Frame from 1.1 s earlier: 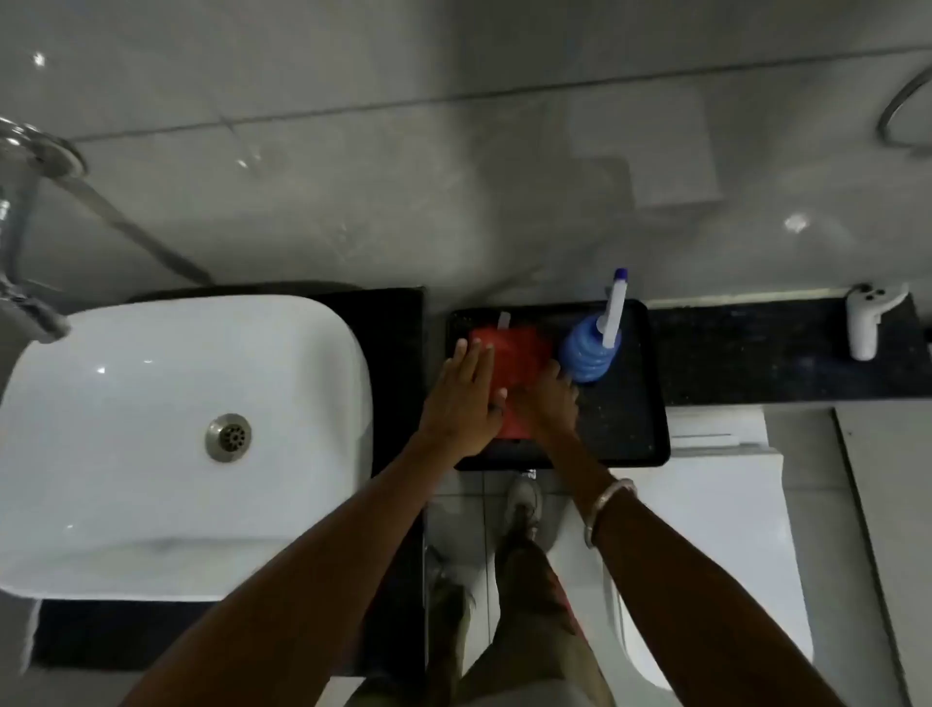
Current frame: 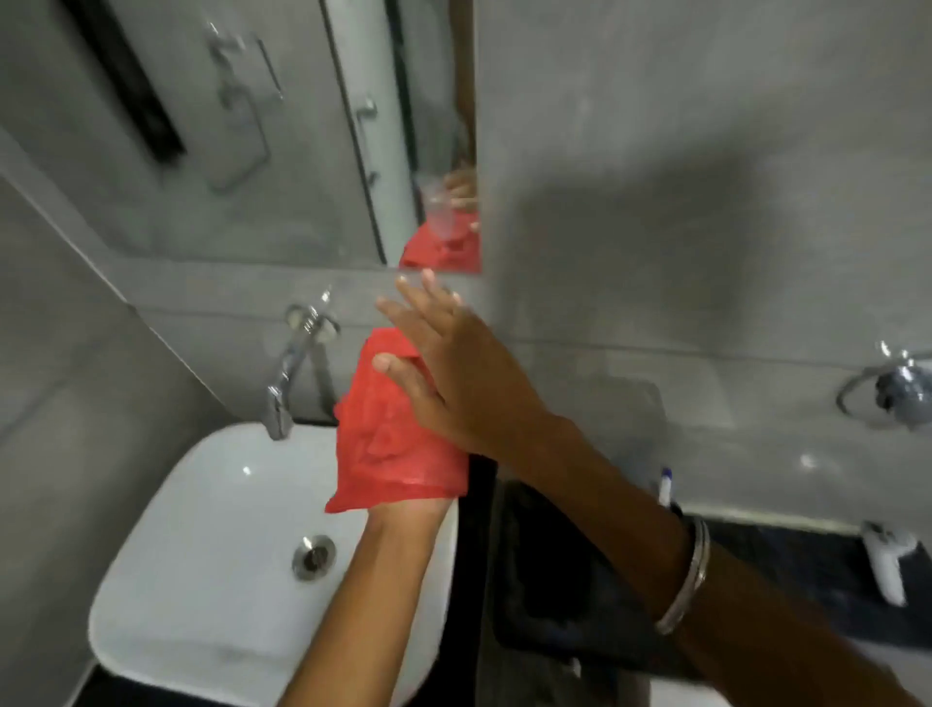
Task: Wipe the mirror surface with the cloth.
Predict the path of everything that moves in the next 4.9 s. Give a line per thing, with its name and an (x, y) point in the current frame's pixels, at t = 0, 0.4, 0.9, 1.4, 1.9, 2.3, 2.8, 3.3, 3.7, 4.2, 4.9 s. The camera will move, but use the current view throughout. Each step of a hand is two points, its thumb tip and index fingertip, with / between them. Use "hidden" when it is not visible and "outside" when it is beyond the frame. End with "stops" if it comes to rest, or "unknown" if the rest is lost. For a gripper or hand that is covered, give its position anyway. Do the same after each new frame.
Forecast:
red cloth: (393, 426) (359, 140) hidden hidden outside (432, 204) outside hidden hidden outside (66, 114)

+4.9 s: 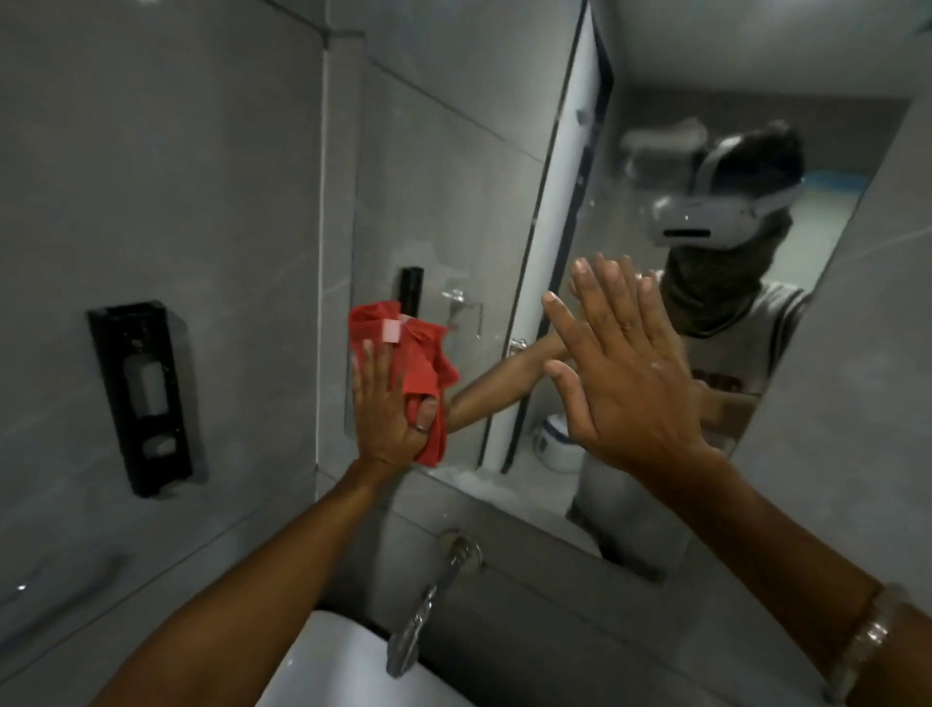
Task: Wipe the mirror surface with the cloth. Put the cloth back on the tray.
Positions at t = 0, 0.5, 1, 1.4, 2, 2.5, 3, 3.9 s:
red cloth: (405, 372) (445, 437) (639, 510) (789, 196) (694, 316) outside (687, 438) outside
left hand: (432, 383)/(380, 332) (476, 430)/(421, 408) (688, 536)/(656, 470) (885, 198)/(844, 85) (747, 355)/(744, 271) outside (715, 493)/(752, 431) outside
right hand: (552, 355)/(558, 283) (623, 441)/(632, 380) (850, 435)/(891, 357) (924, 289)/outside (901, 268)/outside outside (840, 483)/(890, 416) outside

